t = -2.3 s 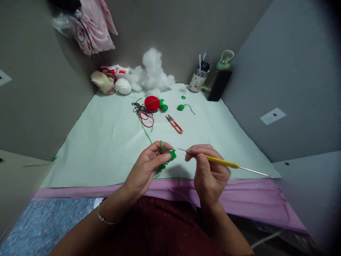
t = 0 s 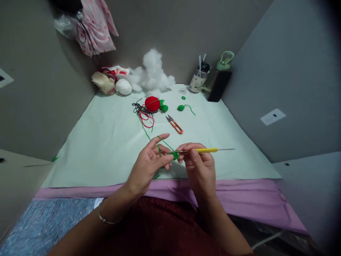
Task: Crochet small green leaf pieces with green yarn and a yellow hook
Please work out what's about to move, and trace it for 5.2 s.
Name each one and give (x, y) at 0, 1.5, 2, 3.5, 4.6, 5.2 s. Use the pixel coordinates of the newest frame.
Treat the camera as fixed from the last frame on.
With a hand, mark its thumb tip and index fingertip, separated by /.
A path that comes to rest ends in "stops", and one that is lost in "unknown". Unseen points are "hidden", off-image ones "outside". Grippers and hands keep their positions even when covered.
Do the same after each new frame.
yellow crochet hook: (204, 150) (209, 174) (206, 156) (202, 150) (184, 187) (208, 160)
green crochet leaf piece: (175, 155) (173, 155) (174, 155) (173, 152) (173, 154) (168, 152)
loose green yarn: (159, 169) (159, 160) (159, 171) (163, 172) (160, 172) (156, 166)
left hand: (177, 155)/(169, 135) (175, 156)/(169, 135) (176, 154)/(172, 137) (174, 151)/(174, 139) (174, 153)/(172, 136) (171, 150)/(170, 135)
right hand: (190, 148)/(184, 150) (182, 163)/(175, 158) (186, 150)/(180, 151) (187, 148)/(182, 149) (174, 163)/(167, 157) (188, 153)/(180, 153)

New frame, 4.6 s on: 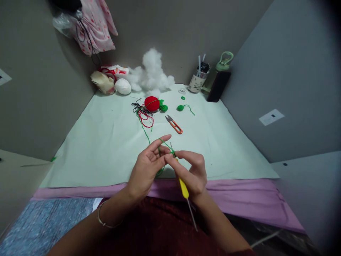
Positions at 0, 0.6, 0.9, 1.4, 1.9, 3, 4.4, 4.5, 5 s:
yellow crochet hook: (183, 187) (208, 160) (205, 152) (206, 158) (201, 148) (205, 174) (206, 146) (201, 147) (213, 126)
green crochet leaf piece: (173, 154) (168, 152) (171, 154) (167, 150) (171, 154) (171, 154) (167, 151) (171, 153) (198, 132)
loose green yarn: (160, 171) (155, 166) (156, 165) (163, 168) (162, 165) (155, 158) (161, 165) (158, 170) (138, 154)
left hand: (174, 153)/(171, 136) (171, 150)/(170, 135) (170, 150)/(171, 136) (170, 148)/(173, 139) (173, 153)/(173, 142) (174, 155)/(172, 145) (173, 150)/(173, 144) (175, 151)/(175, 144) (148, 127)/(151, 134)
right hand: (174, 163)/(167, 157) (187, 153)/(180, 153) (186, 149)/(180, 150) (184, 151)/(178, 148) (188, 146)/(182, 148) (179, 162)/(171, 158) (191, 144)/(184, 146) (186, 144)/(179, 146) (205, 122)/(201, 122)

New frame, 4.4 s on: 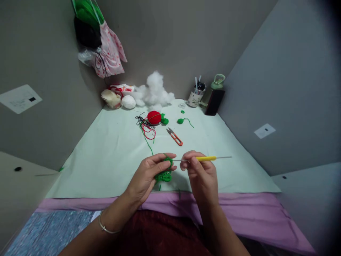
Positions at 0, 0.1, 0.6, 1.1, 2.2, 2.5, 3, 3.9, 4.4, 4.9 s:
yellow crochet hook: (202, 159) (198, 159) (207, 141) (253, 105) (252, 114) (255, 114) (246, 120) (224, 136) (220, 139) (212, 140)
green crochet leaf piece: (169, 163) (172, 165) (196, 146) (260, 108) (255, 115) (257, 116) (243, 116) (203, 156) (204, 159) (199, 148)
loose green yarn: (164, 176) (161, 180) (144, 165) (174, 132) (167, 130) (123, 126) (126, 128) (118, 123) (119, 123) (112, 125)
left hand: (174, 162)/(174, 156) (176, 163)/(176, 156) (153, 141)/(156, 147) (143, 131)/(139, 133) (139, 119)/(139, 120) (99, 114)/(98, 115) (115, 116)/(113, 116) (182, 155)/(191, 161) (174, 161)/(175, 172) (91, 101)/(97, 102)
right hand: (190, 156)/(184, 158) (185, 157)/(180, 158) (201, 138)/(198, 137) (256, 106)/(265, 105) (253, 114)/(260, 113) (254, 115)/(262, 114) (242, 112)/(246, 113) (213, 141)/(204, 144) (213, 141)/(206, 145) (205, 138)/(201, 139)

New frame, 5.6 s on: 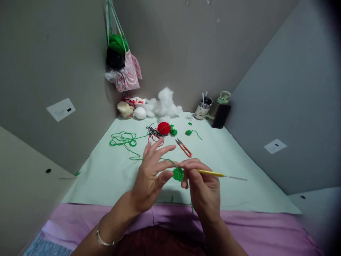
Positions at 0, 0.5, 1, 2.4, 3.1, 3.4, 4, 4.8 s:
yellow crochet hook: (209, 173) (215, 181) (207, 178) (218, 188) (215, 175) (211, 175) (208, 171) (209, 167)
green crochet leaf piece: (178, 174) (188, 175) (181, 173) (179, 173) (181, 174) (185, 174) (186, 179) (184, 175)
loose green yarn: (123, 140) (135, 139) (132, 140) (137, 141) stops
left hand: (174, 168)/(180, 170) (190, 172)/(184, 157) (183, 172)/(175, 152) (185, 171)/(182, 159) (186, 171)/(183, 160) (188, 174)/(185, 161) (187, 176)/(185, 163) (184, 171)/(186, 162)
right hand: (189, 168)/(184, 169) (194, 173)/(191, 171) (187, 170)/(183, 169) (196, 179)/(190, 175) (197, 171)/(192, 171) (192, 171)/(188, 170) (196, 169)/(191, 171) (203, 166)/(195, 171)

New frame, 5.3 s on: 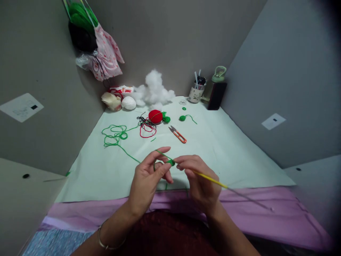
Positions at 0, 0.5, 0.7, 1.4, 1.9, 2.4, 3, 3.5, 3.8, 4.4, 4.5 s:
yellow crochet hook: (210, 179) (211, 165) (202, 170) (200, 159) (200, 156) (198, 155) (210, 185) (203, 157) (202, 164) (198, 160) (199, 162)
right hand: (186, 169)/(176, 168) (188, 161)/(179, 161) (181, 162)/(175, 160) (183, 157)/(177, 158) (188, 156)/(182, 159) (188, 154)/(182, 157) (183, 173)/(175, 171) (189, 155)/(183, 159) (184, 159)/(179, 161) (182, 158)/(176, 159) (181, 158)/(175, 159)

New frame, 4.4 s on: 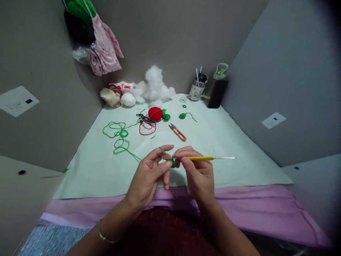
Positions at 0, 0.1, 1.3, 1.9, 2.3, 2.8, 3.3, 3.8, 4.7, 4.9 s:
yellow crochet hook: (199, 158) (200, 160) (213, 169) (203, 158) (203, 160) (204, 156) (207, 154) (184, 195) (203, 164) (202, 178)
left hand: (174, 159)/(173, 146) (175, 160)/(174, 147) (171, 161)/(169, 145) (169, 157)/(166, 142) (175, 160)/(172, 146) (173, 159)/(172, 148) (173, 160)/(173, 148) (173, 159)/(170, 145) (178, 162)/(169, 142) (177, 163)/(164, 140)
right hand: (183, 156)/(177, 157) (182, 156)/(176, 156) (187, 164)/(178, 164) (187, 155)/(181, 157) (184, 157)/(178, 157) (187, 156)/(182, 157) (192, 154)/(183, 157) (174, 173)/(166, 166) (184, 160)/(178, 158) (180, 164)/(174, 160)

